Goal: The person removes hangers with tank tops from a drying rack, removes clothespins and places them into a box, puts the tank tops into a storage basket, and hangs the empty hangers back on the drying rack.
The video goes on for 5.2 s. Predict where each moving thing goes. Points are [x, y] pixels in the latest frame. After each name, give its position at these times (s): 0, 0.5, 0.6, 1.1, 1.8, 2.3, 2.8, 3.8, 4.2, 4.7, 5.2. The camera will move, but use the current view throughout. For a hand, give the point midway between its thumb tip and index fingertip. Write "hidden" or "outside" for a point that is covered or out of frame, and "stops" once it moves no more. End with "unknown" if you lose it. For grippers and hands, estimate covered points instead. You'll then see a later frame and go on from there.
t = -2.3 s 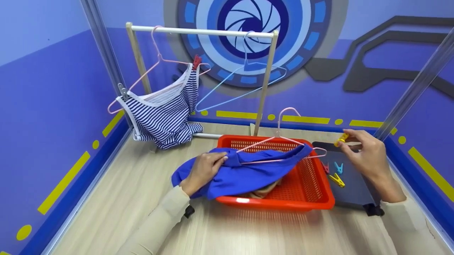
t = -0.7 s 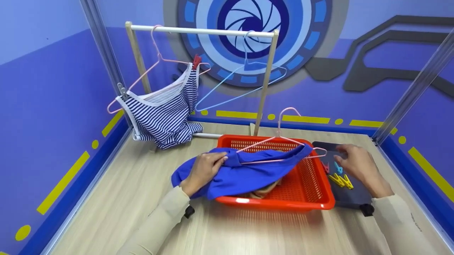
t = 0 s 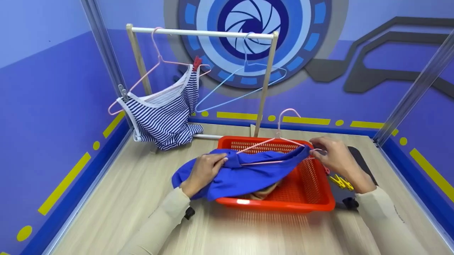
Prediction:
left hand: [230, 160] [230, 160] [230, 160] [230, 160] [229, 161] [228, 161] [229, 161] [234, 159] [230, 156] [213, 158] [212, 163]
right hand: [311, 150] [309, 151] [309, 151] [314, 149] [325, 149] [331, 152] [328, 159] [322, 157] [324, 158] [327, 156] [331, 154]

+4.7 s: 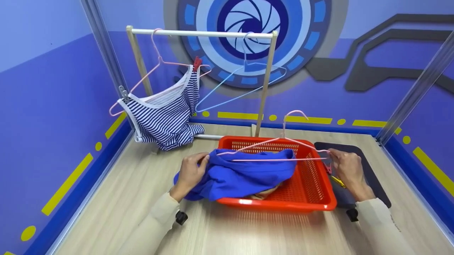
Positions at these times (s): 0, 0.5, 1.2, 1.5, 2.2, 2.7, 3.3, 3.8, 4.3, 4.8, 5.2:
pink hanger: [282, 142] [285, 141] [277, 142] [272, 141] [248, 120] [227, 103] [193, 85] [163, 72] [171, 67] [195, 61] [201, 62]
left hand: [213, 158] [213, 163] [221, 155] [214, 155] [193, 148] [171, 140] [141, 132] [119, 128] [130, 115] [152, 104] [164, 103]
right hand: [328, 155] [332, 154] [323, 155] [322, 155] [318, 163] stops

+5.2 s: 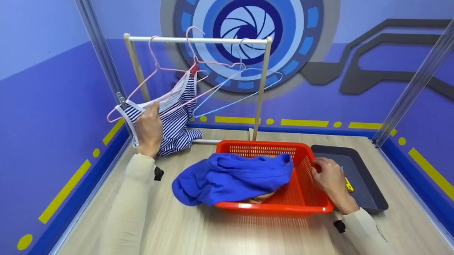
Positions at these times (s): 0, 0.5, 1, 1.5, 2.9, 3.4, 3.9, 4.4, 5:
blue tank top: [234, 178] [234, 178] [234, 178] [234, 178] [239, 179] [236, 178] [237, 178] [236, 178] [241, 172]
pink hanger: [198, 68] [204, 75] stops
left hand: [161, 109] [169, 115] [178, 117] [212, 149] [242, 162] [212, 165] [206, 180] [202, 161] [222, 132]

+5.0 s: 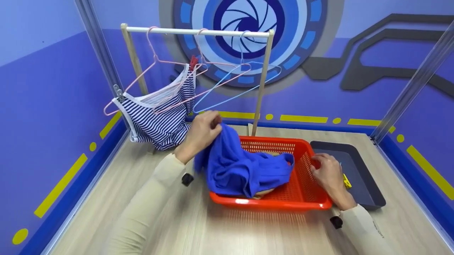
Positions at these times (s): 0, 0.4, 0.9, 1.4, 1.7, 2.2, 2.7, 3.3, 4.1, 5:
blue tank top: [240, 167] [246, 171] [245, 172] [246, 172] [247, 173] [248, 167] [252, 167] stops
left hand: [222, 127] [243, 142] [229, 144] [221, 157] [219, 160] [233, 142] [247, 140] [237, 146] [169, 102] [124, 100]

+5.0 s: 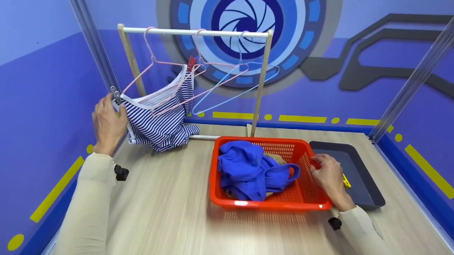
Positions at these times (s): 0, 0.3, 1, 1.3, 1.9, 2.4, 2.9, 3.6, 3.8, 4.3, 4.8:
pink hanger: [154, 67] [156, 67] [153, 57] [145, 53] [125, 62] [104, 69] [94, 81] [141, 99] [163, 102] [199, 83] [242, 60]
striped tank top: [160, 118] [161, 118] [159, 117] [155, 116] [136, 129] [123, 140] [118, 153] [145, 165] [161, 169] [190, 154] [229, 132]
red clothespin: [191, 64] [192, 64] [189, 53] [184, 47] [171, 57] [165, 63] [171, 78] [215, 103] [233, 112] [263, 93] [308, 70]
gray clothespin: [116, 94] [121, 97] [116, 91] [106, 91] [74, 104] [38, 115] [18, 125] [59, 125] [83, 123] [123, 108] [166, 88]
left hand: [121, 102] [124, 107] [120, 103] [111, 103] [79, 116] [45, 128] [26, 136] [64, 136] [86, 135] [126, 120] [168, 102]

